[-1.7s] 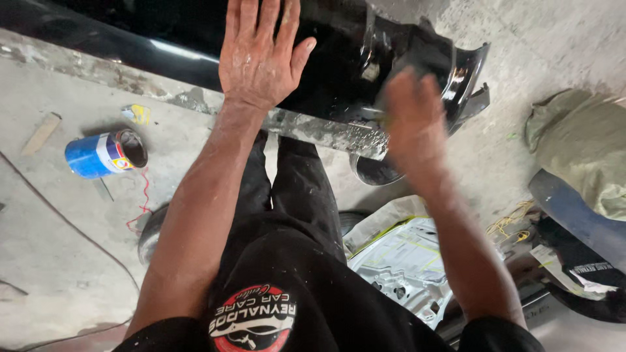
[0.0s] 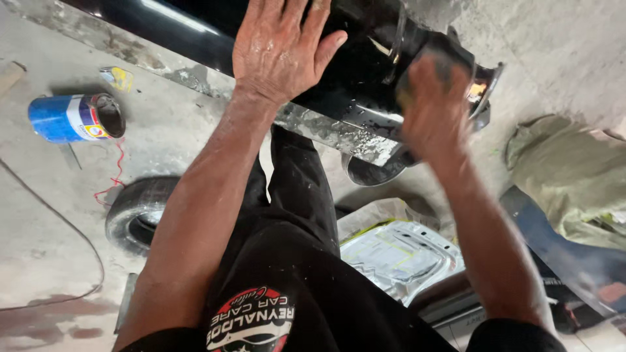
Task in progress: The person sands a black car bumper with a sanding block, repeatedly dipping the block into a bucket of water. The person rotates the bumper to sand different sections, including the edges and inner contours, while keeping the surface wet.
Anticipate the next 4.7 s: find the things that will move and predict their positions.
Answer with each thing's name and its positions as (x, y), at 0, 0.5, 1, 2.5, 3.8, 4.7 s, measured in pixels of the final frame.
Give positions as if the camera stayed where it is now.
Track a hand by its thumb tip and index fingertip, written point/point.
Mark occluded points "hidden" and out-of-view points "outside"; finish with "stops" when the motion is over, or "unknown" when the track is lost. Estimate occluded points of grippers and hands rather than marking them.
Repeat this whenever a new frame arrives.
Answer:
grey and yellow sanding block: (430, 76) (431, 76) (431, 49) (395, 90) (400, 40) (408, 47)
right hand: (405, 91)/(415, 63) (411, 103)/(417, 65) (403, 74)/(416, 40) (372, 104)/(390, 70) (371, 60)/(387, 27) (401, 61)/(410, 33)

